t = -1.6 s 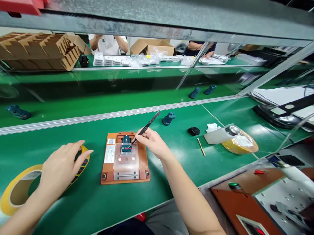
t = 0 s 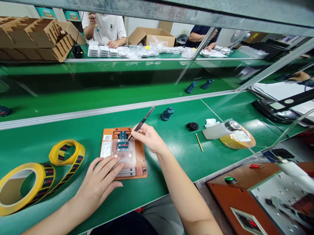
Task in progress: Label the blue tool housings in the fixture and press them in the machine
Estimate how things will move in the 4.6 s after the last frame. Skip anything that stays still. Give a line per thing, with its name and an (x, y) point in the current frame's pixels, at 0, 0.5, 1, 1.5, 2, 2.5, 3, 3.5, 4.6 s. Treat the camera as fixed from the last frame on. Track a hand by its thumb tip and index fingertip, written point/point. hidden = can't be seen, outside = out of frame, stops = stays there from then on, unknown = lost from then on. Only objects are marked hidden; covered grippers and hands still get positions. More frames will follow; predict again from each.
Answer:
black tweezers: (140, 125) (141, 126) (142, 125) (164, 131) (163, 149) stops
clear hinged fixture lid: (125, 157) (125, 157) (125, 157) (123, 155) (124, 194) (124, 195) (121, 200) stops
blue tool housing: (123, 140) (123, 140) (123, 140) (123, 140) (123, 140) (123, 140) (120, 142) (132, 146) (122, 147)
left hand: (117, 177)/(123, 165) (123, 173)/(126, 158) (123, 172)/(128, 153) (122, 158)/(117, 134) (119, 213)/(131, 210) (121, 210)/(134, 208) (109, 172)/(118, 169) (130, 136)/(131, 124) (128, 131)/(124, 136)
right hand: (131, 132)/(133, 132) (131, 133)/(133, 133) (131, 134)/(133, 133) (162, 138)/(161, 135) (135, 155)/(126, 149) (126, 152)/(119, 149) (116, 153)/(126, 143) (134, 149)/(133, 143) (121, 156)/(123, 149)

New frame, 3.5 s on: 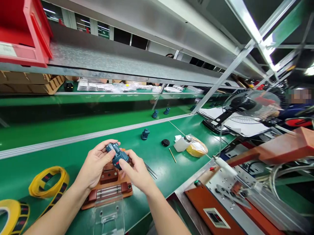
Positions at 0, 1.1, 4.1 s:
blue tool housing: (118, 155) (111, 160) hidden
left hand: (116, 149)/(117, 142) (115, 148)/(112, 153) unknown
right hand: (120, 160)/(119, 157) (110, 167)/(111, 165) (175, 177)/(170, 174)

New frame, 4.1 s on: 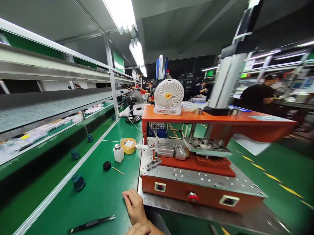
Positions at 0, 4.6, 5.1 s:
right hand: (125, 195)/(122, 196) (223, 173)/(223, 185) (224, 168)/(222, 174)

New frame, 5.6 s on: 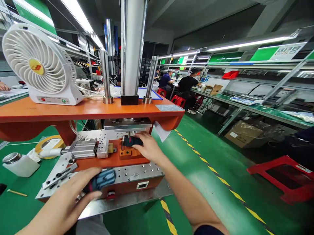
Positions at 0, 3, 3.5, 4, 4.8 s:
left hand: (95, 193)/(99, 170) outside unknown

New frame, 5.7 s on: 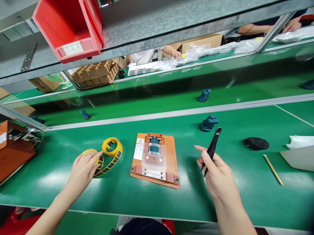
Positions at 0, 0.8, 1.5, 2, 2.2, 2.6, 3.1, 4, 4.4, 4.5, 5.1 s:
black tweezers: (211, 151) (229, 165) (164, 140) (130, 137) (133, 138) (170, 128) (170, 130) (170, 131) (196, 126) (204, 127) (205, 158)
yellow roll of labels: (94, 162) (97, 159) (94, 165) (89, 170) (91, 169) (92, 161) (97, 161) stops
clear hinged fixture lid: (155, 159) (155, 159) (155, 159) (155, 159) (155, 159) (155, 159) (155, 159) (155, 159) (155, 159) (156, 159) (153, 195)
small Bosch label: hidden hidden (116, 146) (112, 153) (114, 152) (153, 147) (155, 148) stops
left hand: (98, 164)/(101, 155) (116, 138)/(119, 132) (114, 145)/(112, 143) (109, 153)/(107, 153) (110, 150)/(111, 149) (123, 143)/(118, 134) (153, 182)/(157, 166) (158, 178)/(159, 158) (161, 176)/(158, 149) (159, 167)/(156, 143) (152, 216)/(160, 215)
right hand: (204, 152)/(198, 148) (209, 161)/(204, 162) (149, 144)/(149, 141) (116, 144)/(121, 143) (120, 144)/(123, 143) (157, 135)/(161, 137) (160, 136)/(162, 138) (160, 138)/(162, 140) (178, 130)/(179, 131) (185, 132)/(186, 132) (171, 159)/(162, 151)

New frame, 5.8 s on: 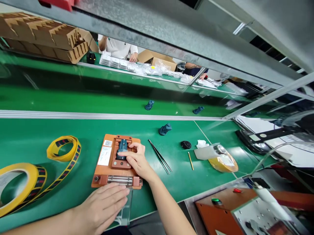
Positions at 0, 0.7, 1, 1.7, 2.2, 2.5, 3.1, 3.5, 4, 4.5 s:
clear hinged fixture lid: (120, 206) (116, 210) (116, 210) (116, 210) (116, 210) hidden hidden hidden hidden hidden
blue tool housing: (122, 149) (132, 150) (139, 154) (131, 160) (151, 162) (159, 169) outside (199, 231) outside outside
small Bosch label: (127, 153) (133, 153) (136, 155) (143, 161) (149, 165) hidden hidden hidden hidden hidden
left hand: (113, 206)/(129, 200) (135, 139)/(136, 132) (141, 145)/(142, 136) (139, 143)/(137, 149) (149, 150)/(146, 141) (163, 175)/(156, 155) outside/(223, 230) outside/(193, 211) outside outside
right hand: (126, 155)/(118, 153) (130, 164)/(136, 149) (142, 156)/(139, 156) unknown

